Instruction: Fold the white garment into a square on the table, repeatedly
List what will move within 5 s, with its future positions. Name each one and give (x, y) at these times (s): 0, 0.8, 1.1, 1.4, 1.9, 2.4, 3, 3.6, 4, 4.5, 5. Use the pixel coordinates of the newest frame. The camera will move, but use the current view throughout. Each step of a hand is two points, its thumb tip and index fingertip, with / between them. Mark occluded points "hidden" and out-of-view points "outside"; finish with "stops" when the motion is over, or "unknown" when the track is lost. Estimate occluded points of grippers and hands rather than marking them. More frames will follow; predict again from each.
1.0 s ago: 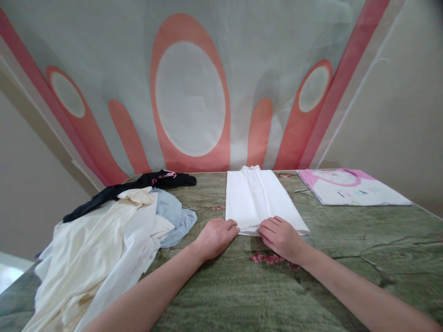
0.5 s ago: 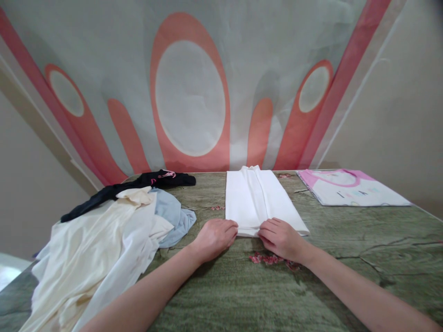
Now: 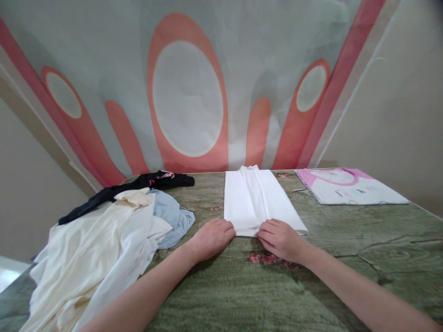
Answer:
left hand: (233, 237)/(233, 237) (278, 235)/(273, 233) (277, 234)/(273, 234) (276, 237)/(273, 238) (280, 239)/(276, 237) (280, 237)/(276, 237) (280, 239)/(276, 237) (280, 238)/(275, 237) (269, 224)/(273, 223) (274, 228)/(273, 227) (269, 228)/(268, 227)
right hand: (262, 240)/(260, 241) (293, 231)/(291, 233) (295, 231)/(293, 233) (295, 235)/(295, 238) (313, 226)/(307, 230) (309, 229)/(302, 227) (308, 230)/(302, 230) (311, 228)/(304, 230) (299, 227)/(297, 228) (295, 228)/(293, 230) (303, 213)/(296, 214)

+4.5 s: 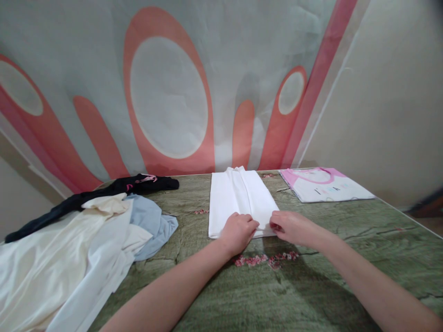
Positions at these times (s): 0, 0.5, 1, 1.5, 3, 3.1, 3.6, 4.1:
left hand: (257, 230)/(256, 229) (252, 231)/(252, 230) (253, 232)/(253, 232) (252, 232)/(253, 231) (254, 233)/(259, 232) (255, 233)/(260, 231) (254, 225)/(259, 222) (251, 221)/(257, 218)
right hand: (278, 229)/(275, 231) (284, 213)/(278, 215) (289, 224)/(282, 227) (291, 231)/(283, 228) (290, 229)/(283, 228) (291, 230)/(283, 227) (290, 221)/(275, 219) (297, 226)/(282, 223)

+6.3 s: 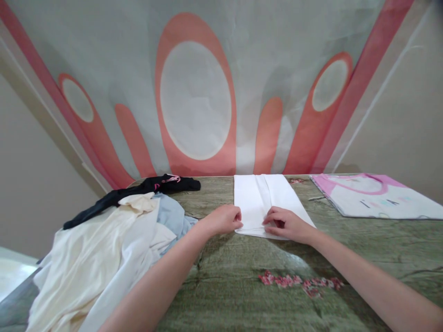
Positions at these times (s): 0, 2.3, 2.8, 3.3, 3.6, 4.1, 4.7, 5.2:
white garment: (267, 203) (271, 237) (271, 236) (271, 237) (269, 234) (269, 238) (264, 227) (262, 228)
left hand: (241, 225)/(240, 223) (244, 246)/(248, 237) (262, 258)/(262, 231) (272, 282)/(269, 245) (266, 266)/(263, 233) (261, 279)/(263, 243) (258, 189)/(254, 183) (244, 181)/(244, 180)

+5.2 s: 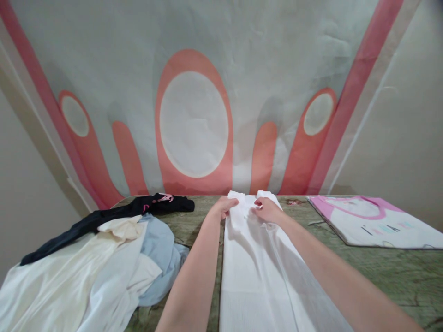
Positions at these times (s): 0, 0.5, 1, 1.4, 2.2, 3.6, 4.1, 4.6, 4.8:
left hand: (243, 203)/(242, 201) (242, 200)/(242, 199) (246, 198)/(243, 198) (247, 196)/(245, 197) (233, 199)/(236, 192) (240, 208)/(243, 202) (254, 214)/(252, 204) (251, 217)/(249, 211) (258, 231)/(256, 215)
right hand: (253, 211)/(255, 206) (250, 211)/(250, 213) (255, 212)/(250, 213) (265, 214)/(259, 213) (265, 205)/(266, 210) (251, 198)/(248, 196) (267, 226)/(259, 216) (278, 213)/(272, 214) (274, 220)/(266, 221)

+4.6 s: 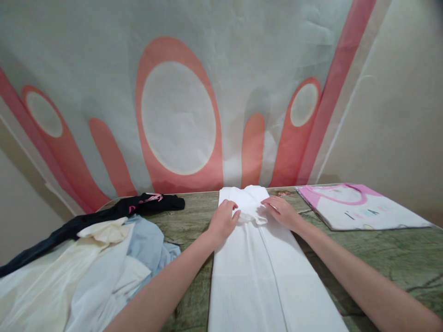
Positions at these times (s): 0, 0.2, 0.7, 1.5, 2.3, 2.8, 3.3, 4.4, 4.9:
white garment: (255, 250) (256, 251) (257, 251) (259, 259) (267, 262) (268, 266) (269, 271) (263, 248) (266, 247)
left hand: (240, 212)/(238, 206) (247, 226)/(244, 210) (245, 234)/(253, 228) (250, 264)/(248, 238) (263, 270)/(260, 244) outside/(255, 300) outside/(254, 309) (279, 310)/(282, 276) (304, 303)/(310, 286)
right hand: (266, 207)/(261, 207) (262, 214)/(255, 215) (273, 227)/(257, 226) (276, 257)/(269, 228) (279, 264)/(269, 240) (314, 313)/(292, 274) outside (300, 292)/(284, 273) outside

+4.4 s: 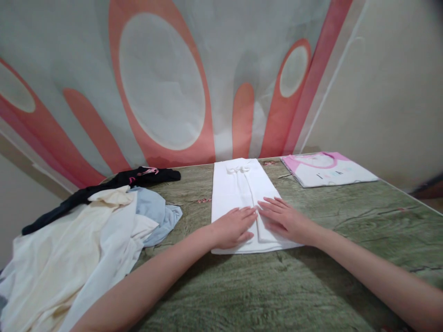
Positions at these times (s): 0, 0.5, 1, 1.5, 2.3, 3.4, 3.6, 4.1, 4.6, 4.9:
left hand: (254, 234)/(259, 216) (272, 228)/(278, 220) (271, 228)/(276, 218) (277, 249)/(284, 229) (271, 235)/(277, 220) (271, 231)/(277, 220) (271, 230)/(277, 220) (269, 234)/(275, 220) (270, 238)/(275, 220) (270, 223)/(276, 219)
right hand: (270, 224)/(260, 215) (286, 247)/(280, 248) (286, 248)/(283, 252) (291, 231)/(284, 230) (294, 237)/(289, 238) (286, 235)/(284, 236) (286, 234)/(285, 237) (290, 238)/(285, 240) (298, 233)/(295, 236) (297, 234)/(293, 237)

